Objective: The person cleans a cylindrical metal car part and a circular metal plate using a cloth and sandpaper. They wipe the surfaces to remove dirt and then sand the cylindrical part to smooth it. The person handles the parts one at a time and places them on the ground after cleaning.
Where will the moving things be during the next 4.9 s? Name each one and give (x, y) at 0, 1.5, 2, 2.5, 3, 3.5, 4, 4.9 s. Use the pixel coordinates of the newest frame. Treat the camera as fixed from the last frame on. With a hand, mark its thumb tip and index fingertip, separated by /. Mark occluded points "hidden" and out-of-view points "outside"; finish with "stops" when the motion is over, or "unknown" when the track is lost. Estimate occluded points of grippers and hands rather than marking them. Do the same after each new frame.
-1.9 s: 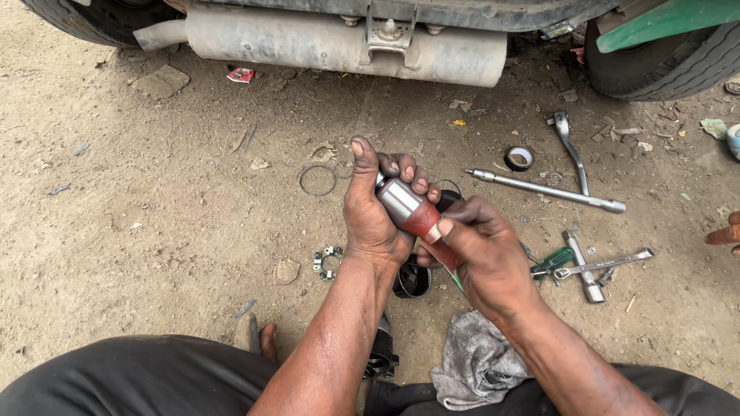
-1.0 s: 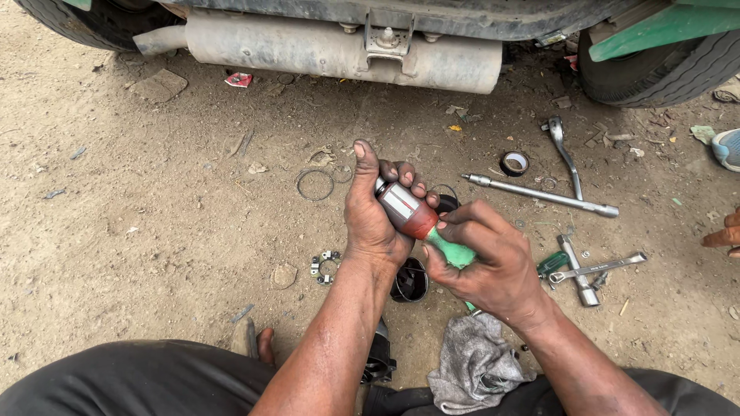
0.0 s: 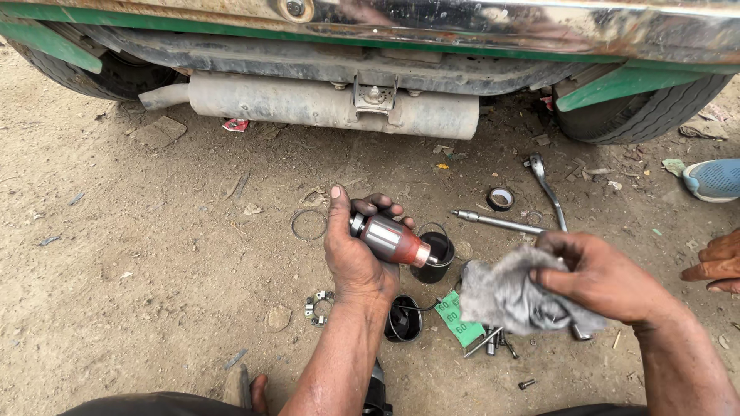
red and steel cylindrical motor armature: (393, 240) (425, 252) (414, 255) (422, 260) (421, 262) (403, 244) (417, 252) (418, 253)
grey cloth rag: (520, 296) (457, 272) (454, 401) (470, 402) (470, 402) (462, 411) (508, 346) (480, 384)
left hand: (332, 191)/(365, 212) (366, 208)/(401, 224) (359, 181)/(389, 213) (371, 187)/(400, 219) (369, 189)/(396, 222) (348, 187)/(373, 208) (363, 199)/(388, 218) (388, 186)/(407, 209)
right hand: (534, 274)/(533, 268) (466, 248)/(459, 246) (443, 404)/(431, 370) (461, 275)/(443, 265) (469, 274)/(445, 271) outside/(457, 394) (489, 290)/(503, 304) (468, 368)/(458, 317)

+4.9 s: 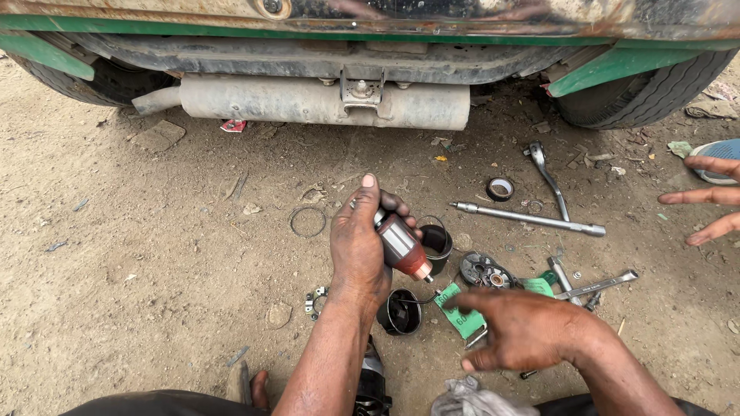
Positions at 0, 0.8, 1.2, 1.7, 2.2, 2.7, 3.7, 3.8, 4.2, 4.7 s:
red and steel cylindrical motor armature: (401, 246) (481, 406) (495, 405) (496, 399) stops
ring-shaped brush holder plate: (316, 303) (316, 303) (316, 303) (320, 305) (322, 307) (333, 306) (406, 272) (406, 281) (474, 247) (466, 273)
black round motor end cap with wire: (400, 312) (400, 312) (400, 312) (400, 312) (400, 312) (400, 312) (400, 312) (400, 312) (400, 312) (403, 296)
left hand: (372, 180)/(392, 203) (408, 217)/(421, 212) (398, 212)/(408, 212) (251, 180)/(298, 158) (336, 297)/(307, 272) (337, 300)/(323, 285) (337, 218)/(400, 190) (315, 218)/(372, 187) (388, 261)/(368, 250) (395, 286)/(389, 273)
right hand: (463, 360)/(453, 309) outside/(465, 393) outside/(459, 386) (586, 196)/(562, 166) (471, 291)/(472, 260) (442, 306)/(438, 266) (402, 292)/(403, 240) (398, 305)/(392, 262) (500, 219)/(451, 228) (437, 290)/(443, 263)

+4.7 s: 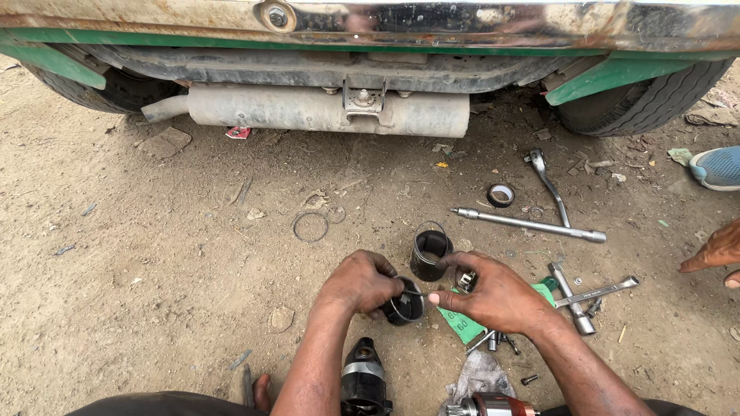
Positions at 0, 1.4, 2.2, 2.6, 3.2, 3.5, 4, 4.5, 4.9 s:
ring-shaped brush holder plate: (466, 280) (512, 244) (479, 233) (453, 225) (479, 233) (474, 211) (447, 253) (443, 254) (436, 244)
black round motor end cap with wire: (402, 302) (463, 277) (442, 258) (444, 259) (455, 272) (452, 260) (446, 254) (440, 253) (435, 244)
left hand: (395, 292)/(390, 279) (464, 318)/(465, 247) (433, 234)/(447, 233) (433, 229)/(446, 228) (455, 241)/(461, 240) (434, 229)/(454, 228) (427, 228)/(452, 220) (460, 244)/(460, 222) (444, 237)/(447, 217)
right hand: (437, 296)/(444, 269) (476, 256)/(478, 228) (485, 238)/(484, 217) (471, 253)/(474, 215) (475, 241)/(487, 196) (485, 231)/(489, 208) (461, 258)/(462, 243) (465, 254)/(469, 245) (460, 258)/(464, 242)

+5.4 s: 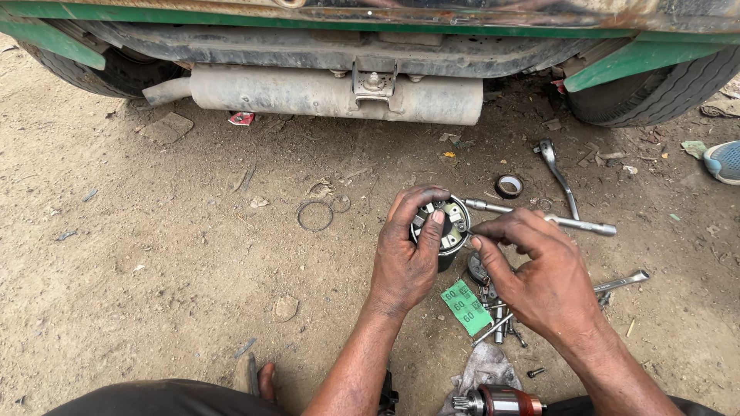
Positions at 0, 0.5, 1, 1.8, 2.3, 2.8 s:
curled green sandpaper piece: (553, 294) (553, 294) (553, 294) (553, 294) (560, 284) (668, 305)
ring-shaped brush holder plate: (441, 224) (434, 222) (443, 225) (403, 284) (413, 281) hidden
black round motor end cap with wire: (441, 224) (434, 223) (443, 226) (401, 288) (409, 287) (405, 305)
left hand: (444, 212)/(446, 194) (439, 214)/(431, 185) (436, 214)/(444, 188) (399, 288)/(418, 270) (408, 299)/(419, 258) (426, 280)/(436, 250)
right hand: (471, 250)/(479, 232) (447, 266)/(456, 226) (449, 266)/(467, 222) (595, 284)/(583, 271) (532, 290)/(554, 266) (628, 299)/(642, 278)

